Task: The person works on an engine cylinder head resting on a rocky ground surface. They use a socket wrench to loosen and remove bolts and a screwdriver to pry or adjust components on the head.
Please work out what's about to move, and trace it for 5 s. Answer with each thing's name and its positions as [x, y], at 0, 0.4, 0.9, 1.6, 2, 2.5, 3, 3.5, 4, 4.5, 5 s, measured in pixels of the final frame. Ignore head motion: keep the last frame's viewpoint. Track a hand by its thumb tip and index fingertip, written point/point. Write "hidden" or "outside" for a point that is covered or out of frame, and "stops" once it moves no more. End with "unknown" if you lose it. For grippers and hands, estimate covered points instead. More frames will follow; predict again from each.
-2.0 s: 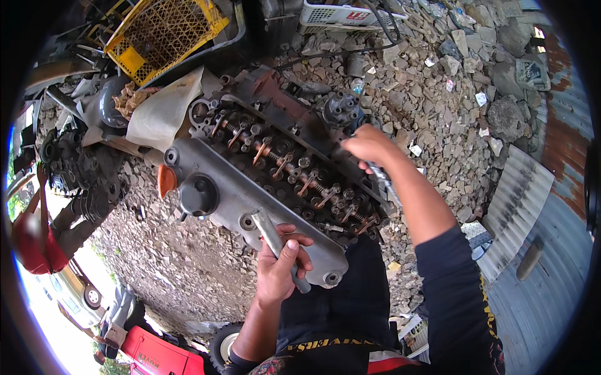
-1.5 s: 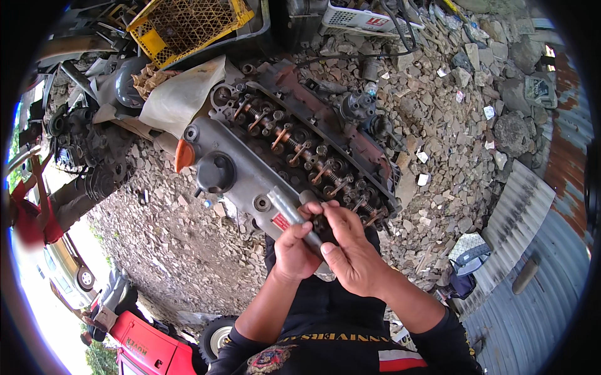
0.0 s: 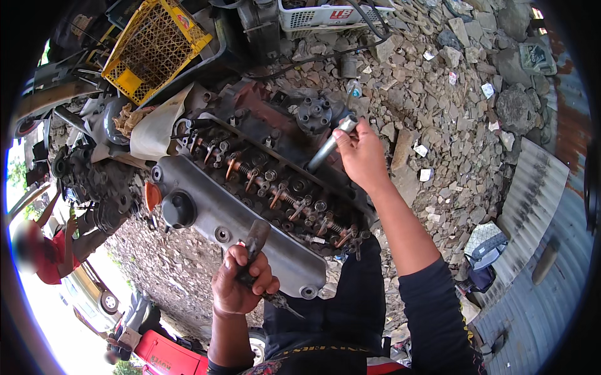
long silver tube socket wrench: [332, 144] [320, 148] [344, 157] [322, 157] [318, 158] [310, 157] [330, 148] [328, 146] [325, 149] [318, 206] [315, 259]
black and red handled screwdriver: [263, 289] [275, 281] [265, 285] [260, 284] [262, 284] [272, 289] [267, 289] [273, 288] [271, 277] [259, 251] [284, 251]
short dark rusty socket: [257, 236] [270, 227] [260, 229] [255, 234] [255, 233] [263, 232] [258, 236] [263, 234] [260, 220] [231, 202] [261, 212]
left hand: [222, 260]/[239, 264] [234, 251]/[253, 254] [225, 253]/[243, 256] [226, 257]/[242, 258] [228, 252]/[243, 256] [235, 257]/[251, 257] [232, 259]/[248, 259] [239, 250]/[253, 254] [235, 244]/[251, 242] [214, 220]/[225, 210] [246, 215]/[257, 212]
right hand: [336, 132]/[341, 130] [321, 144]/[323, 133] [356, 163]/[348, 151] [338, 153]/[327, 146] [326, 156]/[323, 145] [301, 129]/[311, 128] [325, 141]/[332, 140] [320, 138]/[327, 145] [315, 142]/[314, 142] [292, 221]/[304, 202] [297, 274]/[309, 247]

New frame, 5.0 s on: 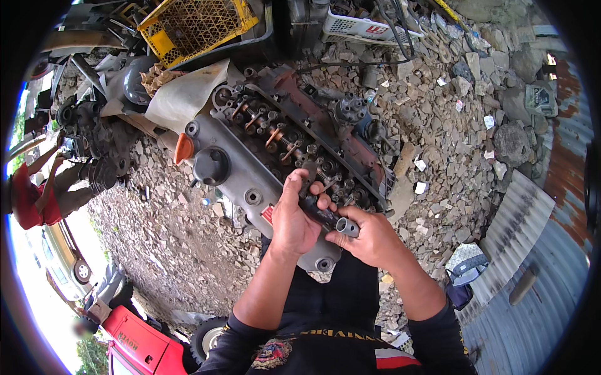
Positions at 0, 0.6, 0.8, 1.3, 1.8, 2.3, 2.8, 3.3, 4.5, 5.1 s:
long silver tube socket wrench: [346, 226] [376, 253] [407, 256] [442, 272] [442, 274] [442, 266] [416, 262] [451, 181] [359, 137] [359, 139]
black and red handled screwdriver: [321, 214] [330, 218] [350, 235] [398, 245] [415, 242] [401, 281] [414, 293] [484, 180] [376, 133] [408, 159]
left hand: [294, 175]/[304, 174] [290, 178]/[309, 169] [328, 230]/[331, 208] [324, 225]/[324, 213] [336, 225]/[334, 216] [401, 296]/[395, 287] [397, 298]/[403, 278] [426, 190]/[435, 169] [357, 164]/[362, 146] [362, 144]/[354, 137]
right hand: [329, 237]/[339, 216] [358, 249]/[362, 251] [382, 263]/[380, 269] [419, 276]/[416, 280] [425, 273]/[421, 276] [426, 259]/[418, 265] [397, 292]/[407, 280] [464, 187]/[460, 171] [366, 132]/[375, 134] [396, 140]/[389, 139]

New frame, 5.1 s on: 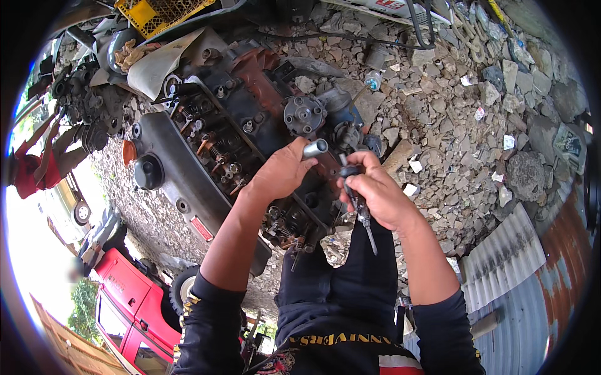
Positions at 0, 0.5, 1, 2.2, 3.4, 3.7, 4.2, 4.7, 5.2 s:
long silver tube socket wrench: [312, 150] [314, 145] [318, 146] [309, 135] [293, 133] [295, 135] [299, 142] [307, 152] [308, 159]
black and red handled screwdriver: [357, 199] [333, 169] [337, 162] [332, 136] [354, 170] [359, 166] [352, 170] [358, 183] [358, 190]
left hand: [312, 159]/[308, 146] [312, 157]/[311, 146] [315, 157]/[312, 147] [310, 142]/[301, 134] [304, 144]/[296, 139] [306, 146]/[298, 140] [308, 149]/[300, 136] [321, 163]/[314, 145] [330, 172]/[314, 153]
right hand: [347, 172]/[345, 163] [333, 173]/[331, 163] [338, 145]/[328, 165] [327, 143]/[331, 128] [376, 174]/[369, 163] [381, 175]/[374, 165] [373, 182]/[377, 176] [381, 196]/[381, 192] [351, 200]/[358, 184]

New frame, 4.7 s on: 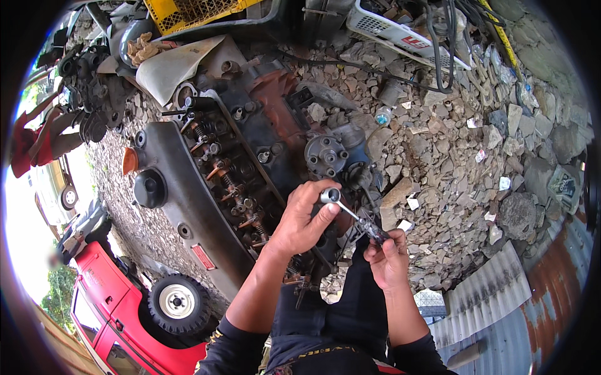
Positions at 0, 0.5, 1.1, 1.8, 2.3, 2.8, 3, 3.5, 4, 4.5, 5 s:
long silver tube socket wrench: [327, 196] [326, 201] [341, 194] [374, 245] [386, 280] [235, 290] [231, 243] [219, 199] stops
black and red handled screwdriver: [369, 228] [369, 234] [399, 238] [429, 224] [436, 243] [292, 306] [254, 245] [241, 207] [257, 227] [261, 223] outside
left hand: [340, 209]/[333, 189] [348, 219]/[334, 197] [353, 213]/[348, 184] [412, 269]/[406, 242] [412, 275]/[407, 245] [219, 284]/[216, 252] [202, 293]/[194, 273] [220, 310]/[221, 302] [220, 304]/[221, 296] [225, 306]/[226, 298] [228, 307]/[244, 303]
right hand: [391, 242]/[389, 237] [361, 245]/[368, 228] [400, 242]/[394, 238] [444, 222]/[435, 204] [471, 222]/[454, 200] [273, 314]/[279, 296] [238, 253]/[258, 248] [235, 217]/[251, 210] [261, 239]/[261, 222] [267, 236]/[270, 221] [270, 370]/[263, 350]

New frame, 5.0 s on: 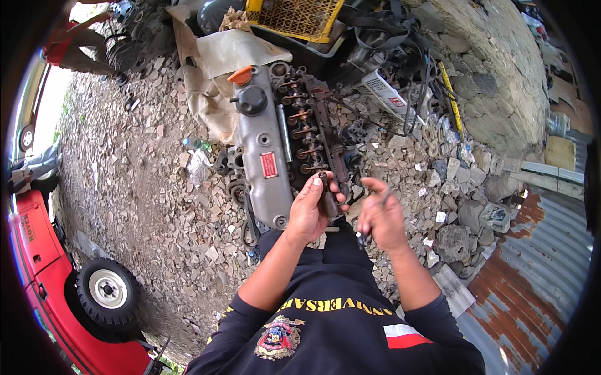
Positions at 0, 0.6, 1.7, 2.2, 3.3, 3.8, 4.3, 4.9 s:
black and red handled screwdriver: [376, 216] [430, 205] [370, 218] [383, 185] [330, 149] [331, 161] [329, 161] [342, 154]
short dark rusty socket: [327, 197] [368, 226] [348, 210] [362, 164] [320, 125] hidden hidden [328, 128]
left hand: [317, 180]/[332, 176] [359, 199]/[378, 199] [361, 217]/[361, 204] [349, 152]/[336, 148] [293, 167]/[294, 163] [336, 172]/[334, 162] [347, 175]/[342, 170] [346, 173]/[348, 166]
right hand: [368, 202]/[367, 181] [462, 194]/[465, 187] [390, 249]/[385, 230] [368, 159]/[367, 164] [320, 120]/[323, 125] [322, 118]/[323, 125] [324, 119]/[328, 127] [323, 121]/[328, 126]

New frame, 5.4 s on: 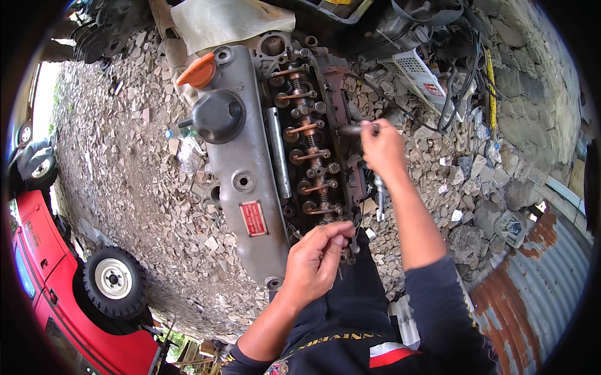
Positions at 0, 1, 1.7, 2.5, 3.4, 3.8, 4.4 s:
black and red handled screwdriver: [378, 178] [326, 282] [294, 316] [282, 318] stops
short dark rusty socket: [355, 130] [301, 250] [276, 293] [263, 297] [265, 293] [264, 292] [260, 293]
left hand: [341, 236]/[344, 217] [298, 260]/[330, 265] [275, 306]/[302, 305] [263, 307]/[287, 307] [266, 302]/[288, 303] stops
right hand: [366, 122]/[368, 135] [331, 129]/[332, 129] [332, 127]/[336, 137] [336, 124]/[341, 135] [329, 124]/[337, 139] [331, 121]/[336, 137] [333, 123]/[338, 134]

